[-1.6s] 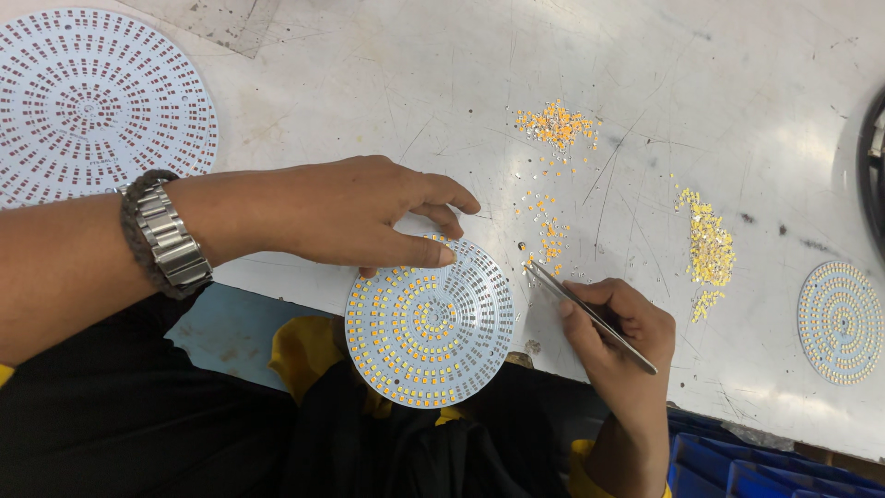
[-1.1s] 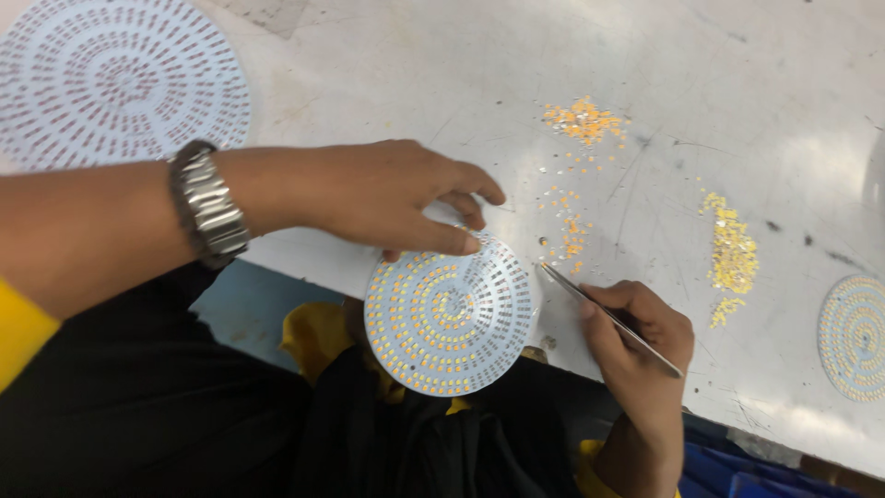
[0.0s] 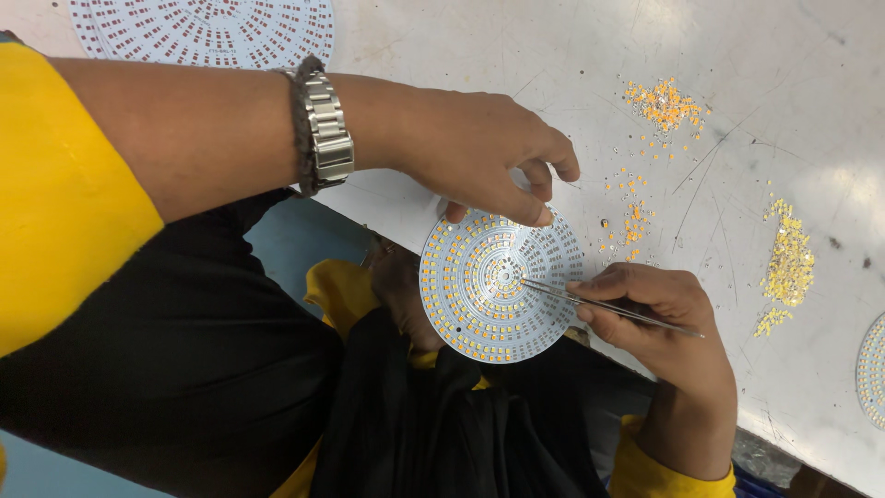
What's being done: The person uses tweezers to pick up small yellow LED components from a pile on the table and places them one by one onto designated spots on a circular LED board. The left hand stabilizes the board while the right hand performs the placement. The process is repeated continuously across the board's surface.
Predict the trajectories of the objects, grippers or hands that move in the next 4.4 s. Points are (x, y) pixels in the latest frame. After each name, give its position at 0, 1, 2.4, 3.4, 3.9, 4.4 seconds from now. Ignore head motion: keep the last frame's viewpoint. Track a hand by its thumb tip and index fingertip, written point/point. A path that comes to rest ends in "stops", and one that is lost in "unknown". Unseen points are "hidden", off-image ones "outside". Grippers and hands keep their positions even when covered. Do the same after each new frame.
metal tweezers: (611, 307) (633, 355) (620, 330) (618, 337) (565, 325) (587, 338)
partly filled round LED board: (502, 279) (494, 255) (468, 191) (476, 194) (490, 193) (485, 193)
left hand: (531, 219)/(556, 163) (522, 163)/(556, 88) (466, 132)/(466, 44) (483, 114)/(487, 13) (511, 116)/(524, 16) (493, 131)/(502, 37)
right hand: (582, 315)/(580, 295) (661, 375)/(640, 385) (600, 308)/(609, 299) (596, 315)/(605, 303) (540, 300)/(551, 293) (565, 311)/(573, 304)

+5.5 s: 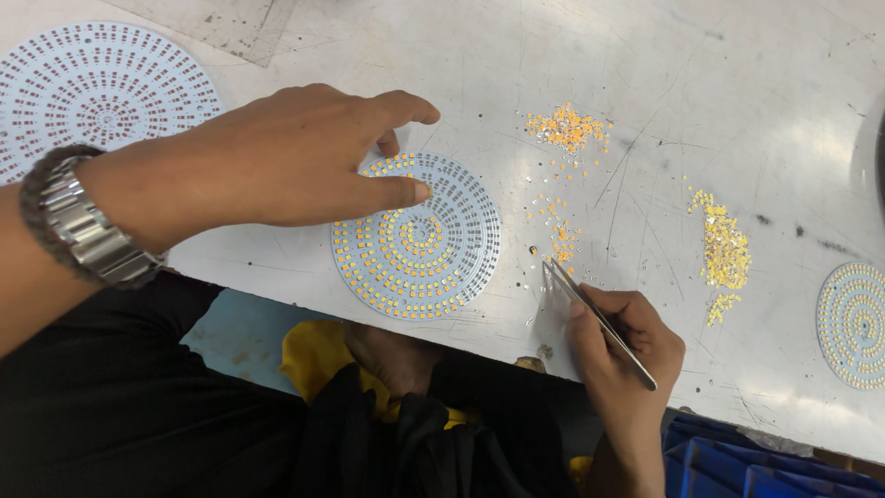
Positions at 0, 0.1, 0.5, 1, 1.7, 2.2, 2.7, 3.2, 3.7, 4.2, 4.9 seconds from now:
metal tweezers: (600, 324) (602, 321) (552, 355) (553, 361) (590, 379) (615, 341) (610, 339) (613, 335) (626, 338) (622, 374) (602, 379)
partly filled round LED board: (416, 235) (419, 234) (429, 236) (430, 235) (415, 252) stops
left hand: (421, 193)/(420, 110) (422, 192)/(423, 109) (436, 199)/(440, 114) (437, 199)/(442, 114) (426, 221)/(442, 141) (421, 222)/(428, 146) (417, 224)/(426, 148) (422, 223)/(434, 147) (429, 225)/(445, 150) (424, 228)/(440, 153) (418, 226)/(435, 149)
right hand: (580, 305)/(587, 293) (581, 304)/(587, 292) (526, 339)/(533, 328) (523, 340)/(533, 329) (570, 357)/(570, 348) (594, 321)/(597, 307) (590, 320)/(597, 307) (594, 317)/(598, 305) (605, 320)/(606, 307) (599, 345)/(606, 339) (578, 358)/(588, 345)

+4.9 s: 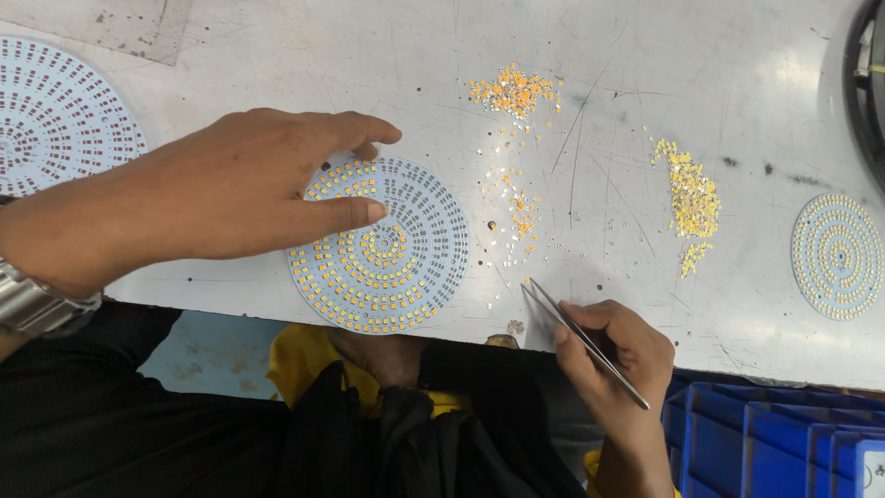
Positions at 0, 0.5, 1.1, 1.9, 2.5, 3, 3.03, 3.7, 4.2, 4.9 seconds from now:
metal tweezers: (586, 343) (589, 346) (524, 364) (597, 311) (583, 303) (586, 301) (585, 301) (534, 355) (605, 309) (597, 304)
left hand: (376, 215)/(385, 130) (374, 217)/(381, 131) (399, 213)/(412, 129) (376, 225)/(392, 144) (377, 224)/(390, 147) (381, 224)/(398, 141) (381, 223)/(398, 139) (398, 215)/(410, 133) (382, 225)/(403, 143) (384, 226)/(399, 143)
right hand: (561, 326)/(570, 311) (560, 328)/(568, 314) (496, 343)/(504, 333) (576, 290)/(579, 281) (561, 284)/(569, 271) (561, 283)/(565, 270) (560, 283)/(563, 269) (501, 335)/(510, 324) (576, 290)/(577, 280) (573, 287)/(576, 274)

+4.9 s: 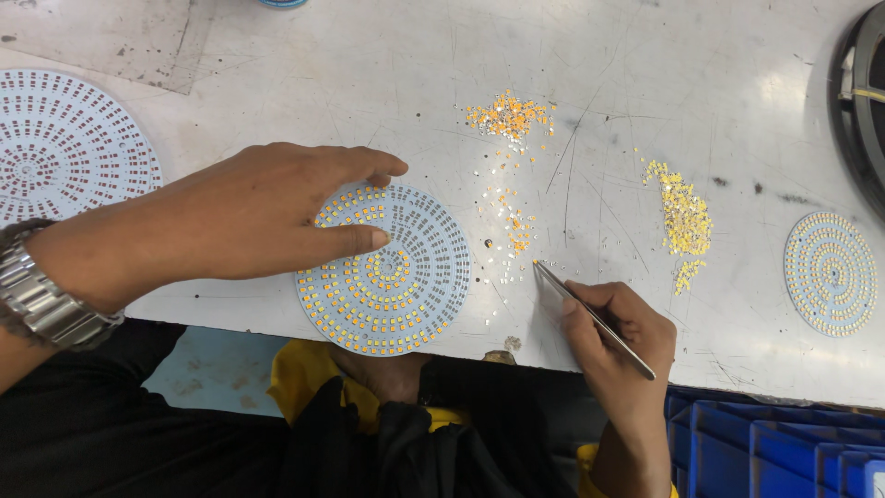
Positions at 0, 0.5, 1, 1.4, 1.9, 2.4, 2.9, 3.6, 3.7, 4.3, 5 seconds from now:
metal tweezers: (595, 320) (519, 354) (507, 352) (595, 314) (570, 311) (576, 309) (574, 323) (510, 334) (533, 336) (581, 311) (583, 318)
partly filled round LED board: (383, 268) (402, 268) (402, 269) (391, 276) (388, 278) (387, 277) (395, 273) (400, 271) (397, 273) (389, 276) (386, 278)
left hand: (385, 244)/(400, 164) (407, 242)/(424, 162) (407, 243)/(424, 163) (395, 254)/(417, 173) (391, 255)/(412, 174) (391, 256)/(410, 175) (396, 245)/(415, 168) (402, 242)/(421, 168) (400, 244)/(419, 170) (388, 249)/(414, 175) (384, 252)/(411, 175)
right hand: (571, 303)/(574, 290) (493, 337)/(502, 326) (482, 336)/(491, 325) (573, 291)/(573, 285) (549, 295)/(556, 282) (556, 292)/(559, 281) (544, 300)/(544, 291) (484, 328)/(488, 313) (505, 317)/(506, 304) (558, 295)/(559, 282) (554, 303)/(560, 289)

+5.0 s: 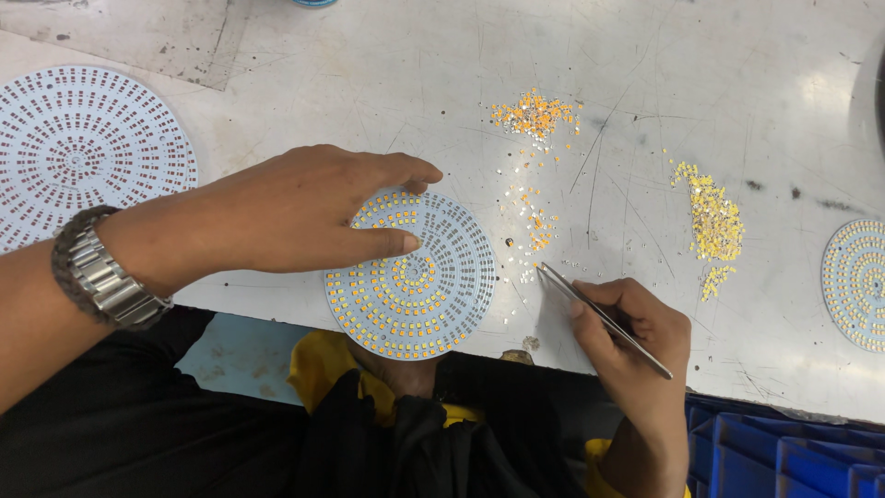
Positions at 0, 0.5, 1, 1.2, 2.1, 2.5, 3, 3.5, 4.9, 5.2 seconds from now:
metal tweezers: (606, 321) (550, 358) (523, 382) (521, 386) (577, 304) (586, 313) (543, 379) (568, 377) (613, 331) (549, 392)
left hand: (408, 248)/(436, 172) (424, 239)/(445, 160) stops
right hand: (576, 304)/(582, 290) (521, 339)/(525, 328) (496, 357)/(508, 352) (495, 360)/(507, 351) (551, 285)/(559, 275) (558, 295)/(563, 286) (511, 358)/(521, 349) (528, 341)/(535, 333) (582, 314)/(584, 301) (520, 367)/(530, 360)

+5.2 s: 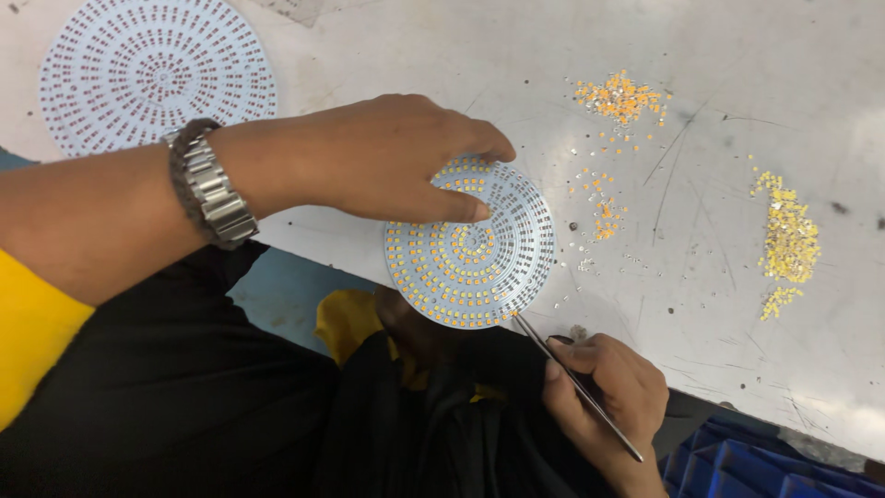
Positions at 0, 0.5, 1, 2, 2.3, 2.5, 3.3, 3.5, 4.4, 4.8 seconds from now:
metal tweezers: (578, 387) (628, 386) (644, 322) (630, 329) (632, 330) (637, 330) (596, 372) (595, 372) (600, 380) (589, 376)
left hand: (477, 215)/(500, 149) (474, 218)/(500, 155) (469, 225)/(491, 162) (463, 228)/(488, 163) (462, 227)/(488, 162) (467, 219)/(489, 159) (475, 218)/(501, 154) (475, 220)/(501, 153) (473, 219)/(491, 159) (473, 219)/(490, 161)
right hand: (551, 358)/(563, 354) (589, 342)/(597, 331) (619, 301)/(623, 287) (605, 308)/(616, 295) (608, 307)/(619, 297) (609, 308)/(614, 298) (566, 345)/(575, 339) (563, 346)/(573, 340) (572, 356)/(583, 347) (557, 356)/(569, 342)

